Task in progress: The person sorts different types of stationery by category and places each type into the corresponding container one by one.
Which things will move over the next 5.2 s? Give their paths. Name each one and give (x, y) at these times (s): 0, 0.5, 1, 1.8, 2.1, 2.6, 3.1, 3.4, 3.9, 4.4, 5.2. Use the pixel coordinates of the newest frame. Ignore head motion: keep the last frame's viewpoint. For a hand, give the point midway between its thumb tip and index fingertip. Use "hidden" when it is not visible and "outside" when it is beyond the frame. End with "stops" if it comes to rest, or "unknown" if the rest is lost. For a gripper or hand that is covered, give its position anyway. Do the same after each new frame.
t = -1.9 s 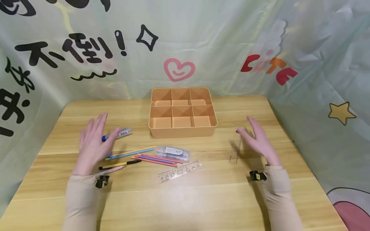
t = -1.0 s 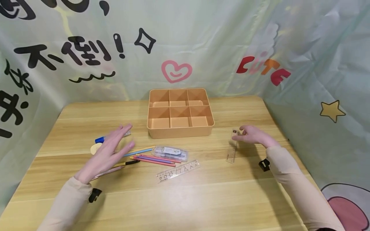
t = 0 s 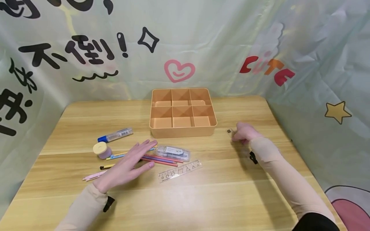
plain clear ruler: (239, 141) (240, 141) (242, 143) (246, 119) (245, 112) (244, 93) (227, 77) (216, 79) (206, 93) (202, 96) (203, 96)
left hand: (157, 154) (152, 151) (147, 149) stops
right hand: (240, 138) (240, 142) (239, 140) (248, 114) (251, 107) (252, 87) (234, 74) (222, 77) (213, 91) (208, 94) (217, 99)

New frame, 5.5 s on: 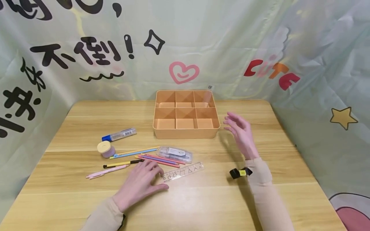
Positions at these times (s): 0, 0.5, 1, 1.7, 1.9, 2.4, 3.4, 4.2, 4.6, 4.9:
clear shape-stencil ruler: (182, 172) (182, 172) (182, 172) (183, 173) (183, 173) (181, 168) (162, 114) (184, 84) (197, 84) (199, 87)
left hand: (167, 182) (167, 181) (167, 180) (166, 181) (166, 180) (165, 174) (143, 115) (173, 74) (193, 70) (203, 75)
right hand: (230, 116) (237, 124) (235, 127) (233, 131) stops

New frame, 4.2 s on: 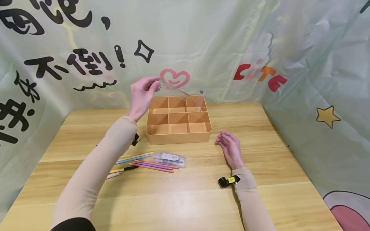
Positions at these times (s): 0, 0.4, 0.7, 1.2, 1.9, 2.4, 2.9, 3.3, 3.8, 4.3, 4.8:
clear shape-stencil ruler: (173, 90) (186, 89) (189, 92) (192, 102) stops
left hand: (162, 80) (182, 76) (192, 80) (198, 90) (192, 88) (162, 93) (125, 103) (111, 118) (108, 135) (111, 140) (113, 144)

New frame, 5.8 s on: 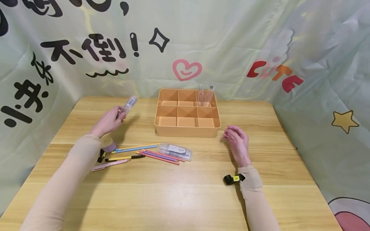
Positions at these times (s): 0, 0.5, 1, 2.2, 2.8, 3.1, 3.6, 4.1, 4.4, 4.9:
clear glue tube with blue cap: (127, 108) (144, 92) (165, 89) (184, 94) (186, 97) stops
left hand: (127, 111) (144, 95) (165, 89) (186, 87) (188, 92) (186, 92) (165, 95) (140, 102) (119, 108) (106, 118)
right hand: (231, 128) (228, 124) (231, 124) (232, 124) (231, 124) (230, 124) (229, 124) (222, 126) (212, 131) (195, 154)

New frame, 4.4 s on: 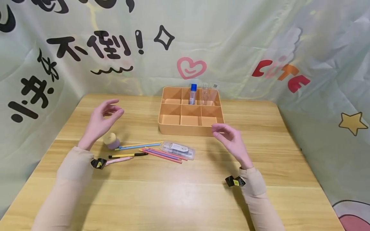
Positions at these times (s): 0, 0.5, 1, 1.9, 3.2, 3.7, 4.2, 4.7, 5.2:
clear plastic compass case: (178, 150) (178, 150) (178, 150) (178, 150) (183, 145) (184, 144) (194, 131) (198, 113) (194, 94)
left hand: (124, 106) (110, 115) (117, 118) (125, 120) (136, 119) (143, 116) unknown
right hand: (216, 131) (198, 153) (192, 157) (190, 157) (193, 145) (196, 140) (207, 127) (212, 108) (206, 88)

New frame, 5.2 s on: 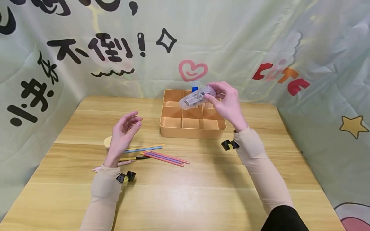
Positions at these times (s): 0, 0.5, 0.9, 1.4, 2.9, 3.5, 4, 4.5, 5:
clear plastic compass case: (197, 98) (184, 90) (178, 93) (173, 97) stops
right hand: (209, 91) (190, 79) (180, 82) (176, 90) (209, 107) (232, 116) (239, 116) (238, 117) (237, 118)

